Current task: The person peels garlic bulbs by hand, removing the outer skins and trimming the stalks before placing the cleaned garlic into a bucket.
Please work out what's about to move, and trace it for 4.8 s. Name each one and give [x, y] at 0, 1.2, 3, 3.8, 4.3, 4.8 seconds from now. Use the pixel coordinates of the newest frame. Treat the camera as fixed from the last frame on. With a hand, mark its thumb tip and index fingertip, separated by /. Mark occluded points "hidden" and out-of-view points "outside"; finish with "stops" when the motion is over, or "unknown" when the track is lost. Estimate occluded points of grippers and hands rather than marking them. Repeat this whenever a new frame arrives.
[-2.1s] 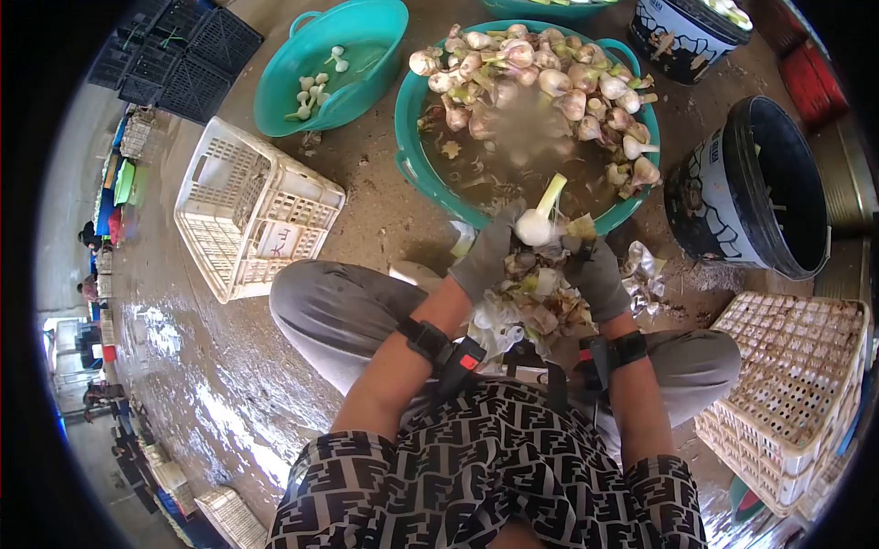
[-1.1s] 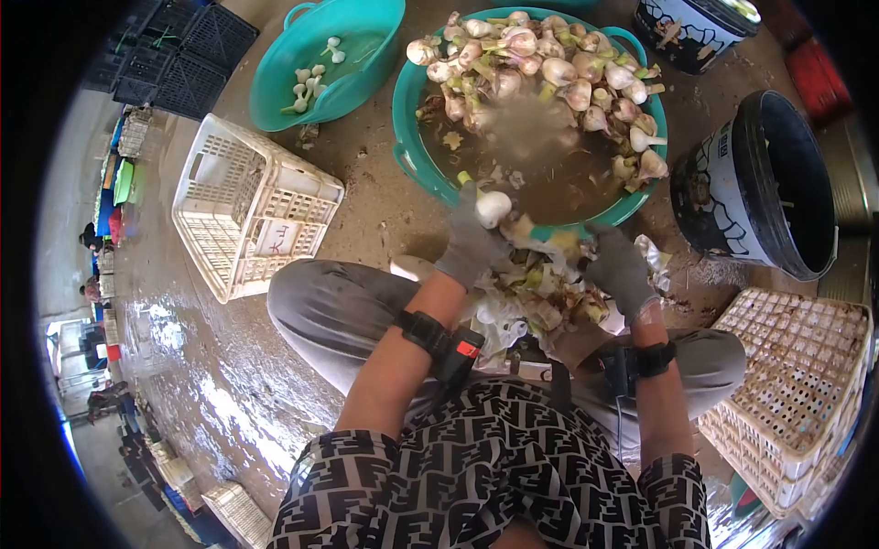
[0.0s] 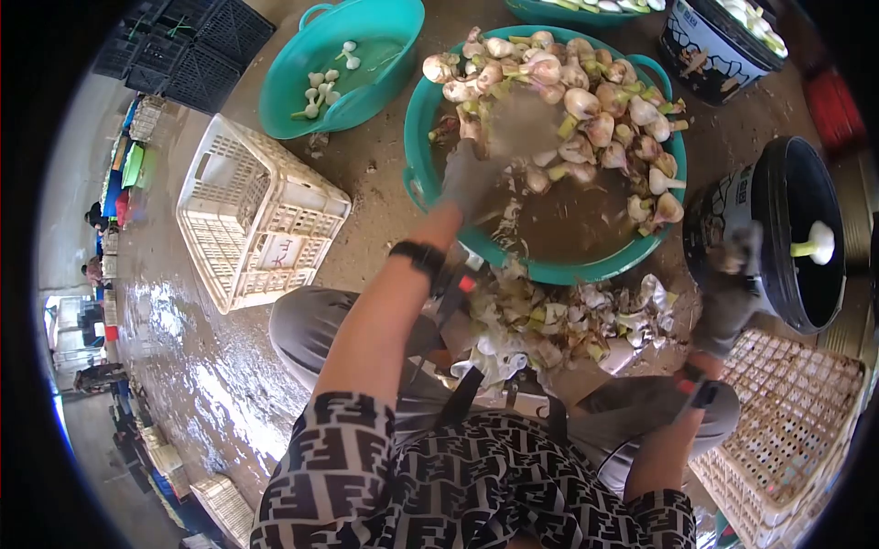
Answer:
garlic bulb with stalk: hidden [553, 274] [514, 241] [572, 241] [535, 236] [802, 258]
left hand: [512, 160]/[477, 144] [564, 285]/[555, 257] [489, 238]/[505, 218] [549, 231]/[554, 216] [515, 225]/[521, 228] [525, 189]/[510, 159]
right hand: [752, 260]/[750, 245] [577, 288]/[572, 287] [628, 308]/[644, 293] [611, 272]/[595, 260] [574, 287]/[595, 251] [755, 260]/[741, 230]

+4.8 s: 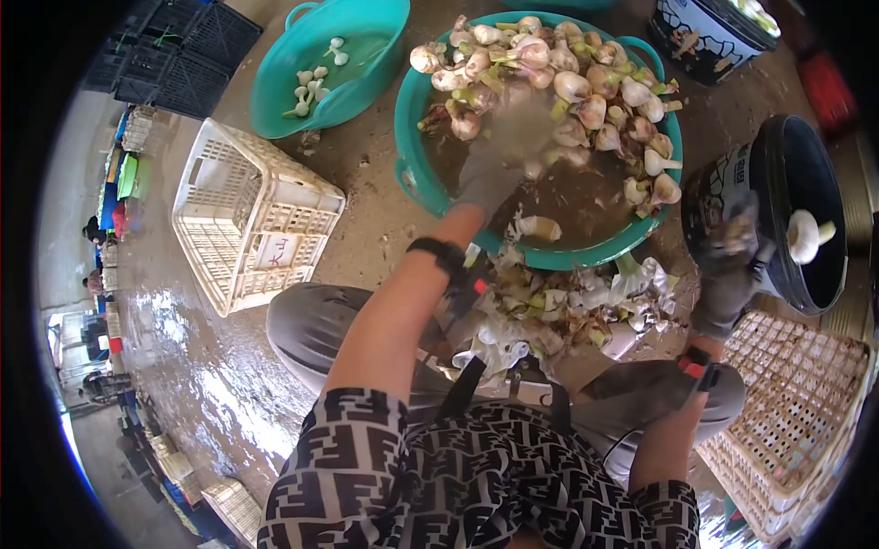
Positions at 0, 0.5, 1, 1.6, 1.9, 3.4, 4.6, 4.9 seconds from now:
garlic bulb with stalk: hidden [525, 194] [561, 245] [544, 236] [549, 227] [527, 217] [348, 52] [348, 52]
garlic bulb with stalk: hidden hidden hidden hidden hidden [571, 229] [559, 254] [556, 259]
left hand: [518, 174]/[501, 145] [520, 197]/[533, 191] [574, 282]/[566, 229] [537, 234]/[554, 256] [549, 238]/[530, 227] [503, 218]/[508, 234] [555, 263]/[553, 221] [571, 277]/[560, 233]
right hand: [755, 238]/[740, 208] [571, 247]/[563, 235] [581, 267]/[574, 260] [576, 284]/[580, 274] [575, 285]/[580, 277] [593, 289]/[599, 266] [584, 250]/[578, 246] [588, 257]/[574, 264]

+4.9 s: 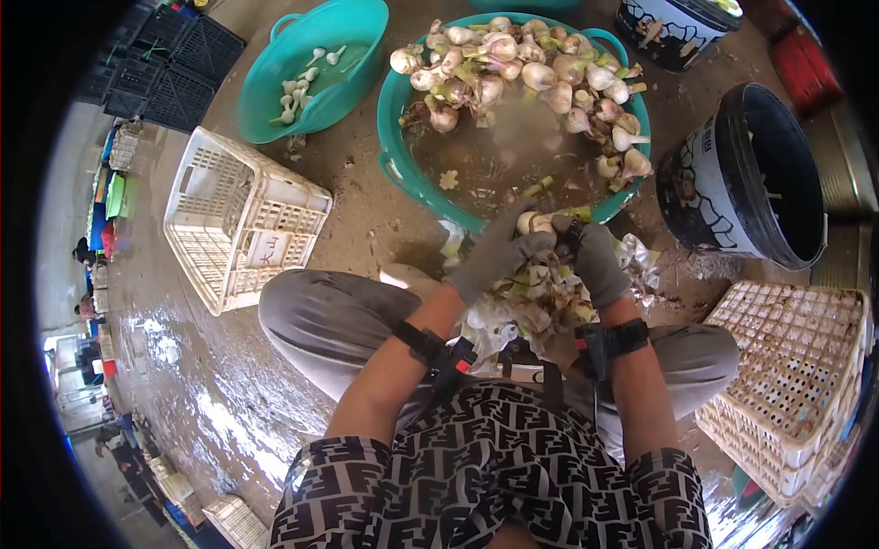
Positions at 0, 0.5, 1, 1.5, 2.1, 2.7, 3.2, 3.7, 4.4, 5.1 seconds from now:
garlic bulb with stalk: [533, 225] [534, 241] [523, 230] [518, 229] [552, 233] [662, 169] hidden hidden hidden hidden
garlic bulb with stalk: hidden [516, 186] [516, 186] [516, 186] [516, 186] [516, 186] [527, 201] [541, 222] [532, 231] [491, 196]
left hand: [548, 239]/[535, 202] [520, 216]/[539, 224] [505, 208]/[526, 222] [503, 198]/[526, 203] [545, 223]/[544, 213] [553, 272]/[556, 255] [533, 221]/[527, 188] [544, 221]/[541, 197] [529, 210]/[529, 208] [473, 184]/[494, 177]
right hand: [563, 220]/[550, 229] [555, 246]/[555, 239] [564, 250]/[564, 234] [590, 249]/[588, 241] [555, 230]/[555, 207] [667, 194]/[657, 171] [574, 206]/[567, 212] [560, 225]/[559, 228] [565, 243]/[564, 239] [571, 281]/[568, 263]

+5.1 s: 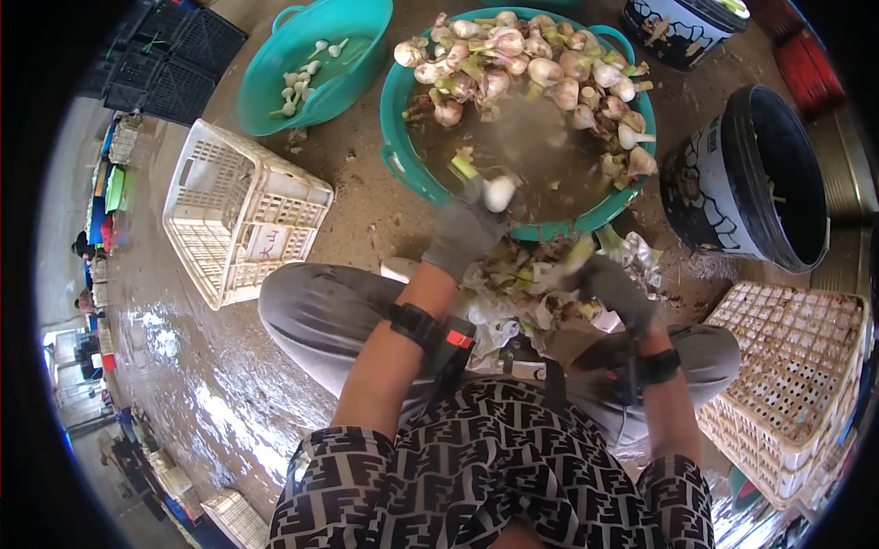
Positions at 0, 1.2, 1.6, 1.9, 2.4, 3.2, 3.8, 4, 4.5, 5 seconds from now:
garlic bulb with stalk: [497, 192] [567, 228] [688, 177] hidden hidden hidden hidden hidden hidden hidden
garlic bulb with stalk: [641, 162] [641, 162] [641, 162] [641, 162] [548, 223] [550, 239] [543, 221] [545, 221] [554, 231] [536, 220]
left hand: [479, 179]/[500, 172] [531, 203]/[531, 208] [503, 202]/[498, 185] [522, 210]/[520, 193] [557, 239]/[533, 188] [564, 266]/[548, 184] [542, 205]/[562, 213] [544, 209]/[556, 214] [544, 206]/[537, 211] [529, 204]/[533, 184]
right hand: [576, 279]/[573, 261] [601, 230]/[592, 221] [694, 210]/[691, 193] [641, 165]/[650, 135] [560, 214]/[546, 216] [567, 234]/[565, 239] [566, 233]/[565, 225] [571, 234]/[568, 224] [576, 242]/[574, 243] [620, 258]/[630, 236]

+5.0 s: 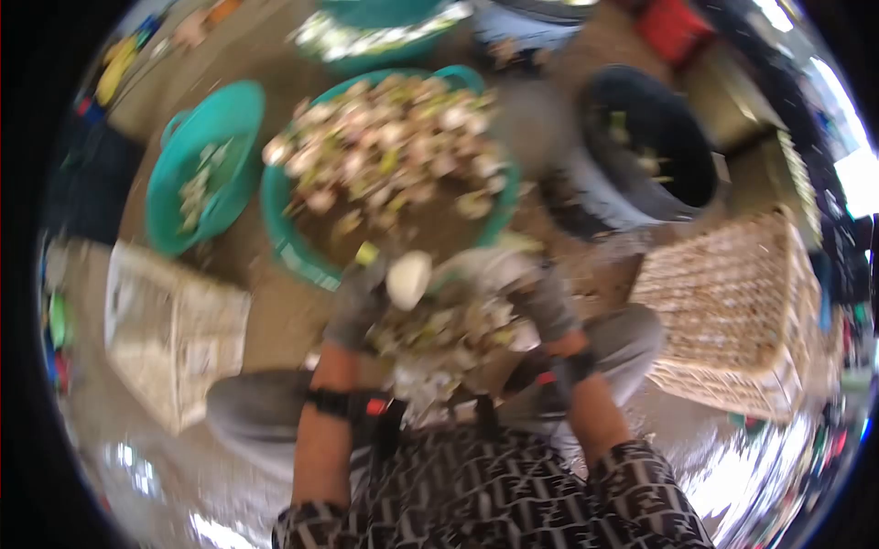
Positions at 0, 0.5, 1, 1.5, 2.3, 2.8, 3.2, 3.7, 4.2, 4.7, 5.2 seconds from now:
garlic bulb with stalk: [408, 279] [476, 250] hidden hidden hidden hidden hidden hidden hidden hidden hidden
garlic bulb with stalk: hidden hidden hidden [411, 238] [418, 283] [427, 296] [429, 289] [445, 312] [416, 273] [440, 305] [444, 278]
left hand: [395, 267]/[393, 248] [421, 260]/[428, 252] [478, 206]/[462, 192] [425, 246]/[409, 229] [397, 261]/[424, 268] [409, 270]/[413, 282] [434, 281]/[413, 285] [440, 307]/[419, 298] [412, 291]/[406, 277] [435, 281]/[423, 274] [389, 249]/[404, 251]
right hand: [497, 284]/[501, 261] [479, 262]/[484, 237] [514, 210]/[500, 208] [469, 251]/[462, 252] [444, 281]/[447, 273] [461, 295]/[457, 288] [464, 283]/[463, 277] [476, 275]/[479, 268] [454, 287]/[455, 264] [439, 317]/[438, 285] [457, 306]/[439, 287]

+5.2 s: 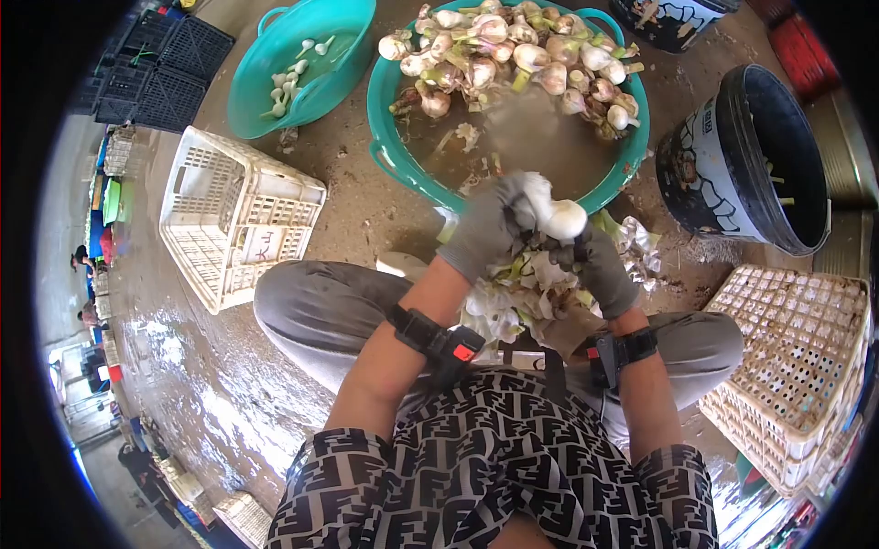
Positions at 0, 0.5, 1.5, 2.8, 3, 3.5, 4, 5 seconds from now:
garlic bulb with stalk: [564, 220] [745, 126] hidden hidden hidden hidden hidden hidden
garlic bulb with stalk: [507, 182] [507, 182] [546, 212] [530, 211] [496, 180] [353, 16] [316, 44] [316, 44]
garlic bulb with stalk: hidden hidden hidden hidden hidden hidden [460, 123] [532, 223]
left hand: [515, 171]/[531, 178] [490, 163]/[473, 160] [559, 227]/[546, 190] [516, 192]/[521, 196] [476, 179]/[490, 182] [371, 67]/[388, 69] [459, 117]/[453, 105] [529, 214]/[538, 207]
right hand: [567, 253]/[553, 227] [719, 170]/[697, 133] [566, 207]/[563, 208] [595, 229]/[598, 214] [604, 236]/[605, 219] [564, 241]/[562, 226] [566, 233]/[562, 214] [558, 220]/[556, 225]

